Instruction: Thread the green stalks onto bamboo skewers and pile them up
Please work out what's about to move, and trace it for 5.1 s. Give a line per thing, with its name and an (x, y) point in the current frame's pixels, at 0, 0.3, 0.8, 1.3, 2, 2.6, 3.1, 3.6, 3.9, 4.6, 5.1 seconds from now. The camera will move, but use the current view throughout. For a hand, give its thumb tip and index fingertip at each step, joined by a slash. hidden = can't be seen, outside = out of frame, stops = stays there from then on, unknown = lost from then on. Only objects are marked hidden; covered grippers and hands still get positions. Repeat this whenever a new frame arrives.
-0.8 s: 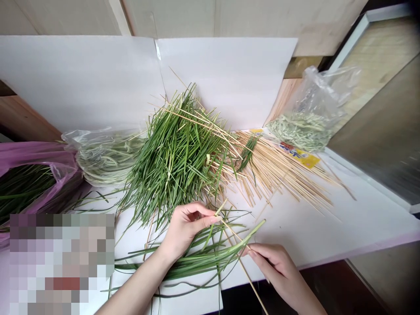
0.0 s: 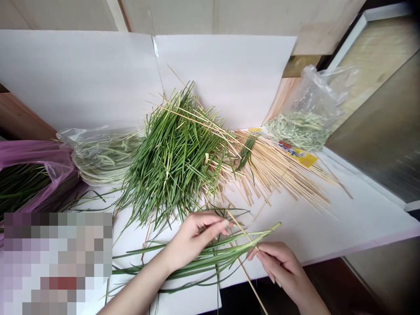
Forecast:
bamboo skewer threaded with green stalks: (241, 248) (242, 250) (232, 249) (232, 248) (232, 247) (231, 248) (245, 249) (236, 243) (239, 241) (233, 250) (233, 251)
green stalk: hidden hidden (206, 209) (209, 214) (211, 214) (227, 237) hidden hidden hidden hidden hidden
green stalk: hidden hidden hidden hidden hidden hidden hidden hidden (222, 219) (211, 212) (213, 214)
left hand: (226, 224)/(233, 233) (231, 241)/(231, 237) (210, 206)/(209, 209) (212, 208)/(212, 212) (214, 210)/(212, 214) (234, 232)/(231, 235) (217, 216)/(221, 221) (223, 233)/(231, 235) (225, 221)/(223, 219) (217, 206)/(214, 208) (219, 208)/(216, 213)
right hand: (255, 248)/(250, 268) (256, 252)/(250, 270) (249, 251)/(246, 269) (248, 248)/(245, 267) (247, 247)/(242, 263) (245, 248)/(241, 266) (262, 250)/(254, 265) (255, 240)/(247, 252) (258, 239)/(250, 253) (254, 244)/(248, 263) (254, 244)/(249, 264)

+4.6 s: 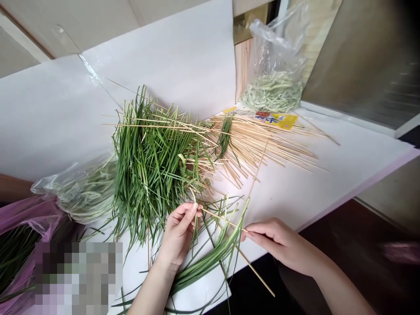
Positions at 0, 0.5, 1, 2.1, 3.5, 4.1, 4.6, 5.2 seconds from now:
bamboo skewer threaded with green stalks: (228, 242) (229, 243) (229, 243) (239, 236) stops
green stalk: (196, 214) (198, 216) (219, 228) hidden hidden hidden hidden hidden
left hand: (198, 208)/(199, 209) (201, 208)/(201, 213) (220, 222)/(220, 227) (213, 210)/(214, 205) (209, 208)/(210, 207) (207, 207)/(208, 205) (210, 208)/(211, 207) (212, 208)/(212, 208)
right hand: (245, 231)/(246, 249) (245, 230)/(248, 249) (243, 232)/(260, 253) (256, 228)/(255, 243) stops

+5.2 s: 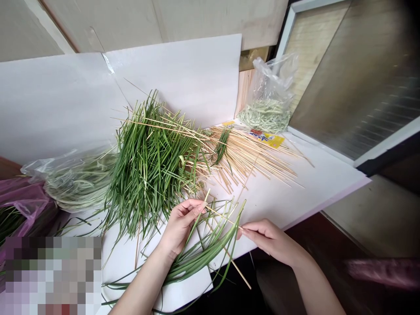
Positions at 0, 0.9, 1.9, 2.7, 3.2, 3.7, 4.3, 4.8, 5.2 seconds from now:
bamboo skewer threaded with green stalks: (226, 236) (226, 237) (171, 209) hidden hidden hidden hidden hidden hidden
bamboo skewer: hidden hidden hidden hidden hidden hidden hidden (260, 147) (286, 151)
green stalk: hidden hidden hidden hidden hidden hidden (206, 219) (153, 193) (142, 201)
left hand: (206, 205)/(206, 206) (207, 206)/(207, 207) outside (34, 277)/(67, 270) (121, 282)/(137, 285) (170, 266)/(177, 266) (208, 218)/(212, 216) (156, 184)/(163, 183) (138, 180)/(147, 181)
right hand: (241, 228)/(238, 243) (241, 228)/(240, 244) (198, 189)/(202, 199) (219, 138)/(220, 134) unknown

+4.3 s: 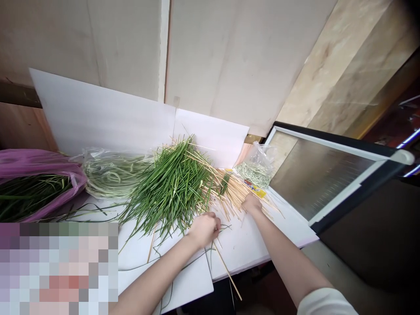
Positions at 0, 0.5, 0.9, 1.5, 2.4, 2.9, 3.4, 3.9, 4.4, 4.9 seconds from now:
bamboo skewer: hidden (256, 192) (272, 198) (275, 206) (248, 241) (222, 251) (224, 243) (224, 243) stops
green stalk: (214, 233) (200, 193) (195, 195) (187, 205) (193, 221) (195, 224) (198, 226) (199, 229) (200, 231) (202, 232)
left hand: (216, 231)/(219, 231) (208, 187)/(205, 190) (202, 181)/(198, 185) (193, 192)/(191, 195) (199, 211)/(197, 214) (202, 216)/(201, 218) (204, 218)/(201, 225) (206, 221)/(202, 227) stops
right hand: (243, 202)/(246, 199) (249, 194)/(251, 192) (259, 192)/(261, 191) (262, 205)/(259, 196) (236, 223)/(245, 244) (219, 241)/(208, 241) (218, 237)/(208, 238) (217, 235)/(207, 243) (217, 236)/(207, 241) (217, 239)/(206, 241)

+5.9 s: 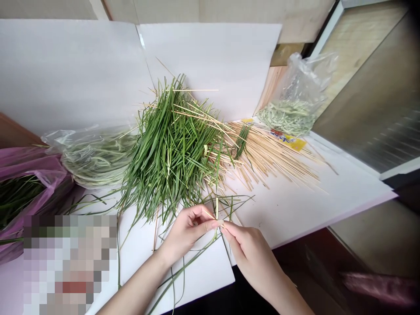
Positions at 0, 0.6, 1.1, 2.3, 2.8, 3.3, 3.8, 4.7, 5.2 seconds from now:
bamboo skewer: (236, 241) (266, 224) (264, 226) (262, 221) stops
green stalk: (214, 238) (241, 224) (242, 225) (245, 225) stops
thin green stalk: hidden hidden (224, 201) (231, 203) (232, 208) (231, 200) stops
left hand: (221, 222)/(214, 226) (217, 211)/(222, 206) (228, 203)/(229, 205) (238, 202)/(233, 189) (241, 205)/(238, 200) (238, 194)/(235, 199) (239, 198)/(235, 197) (240, 197)/(237, 199) (241, 199)/(237, 200)
right hand: (226, 228)/(222, 243) (261, 222)/(252, 225) (259, 225)/(252, 227) (261, 220)/(251, 222) stops

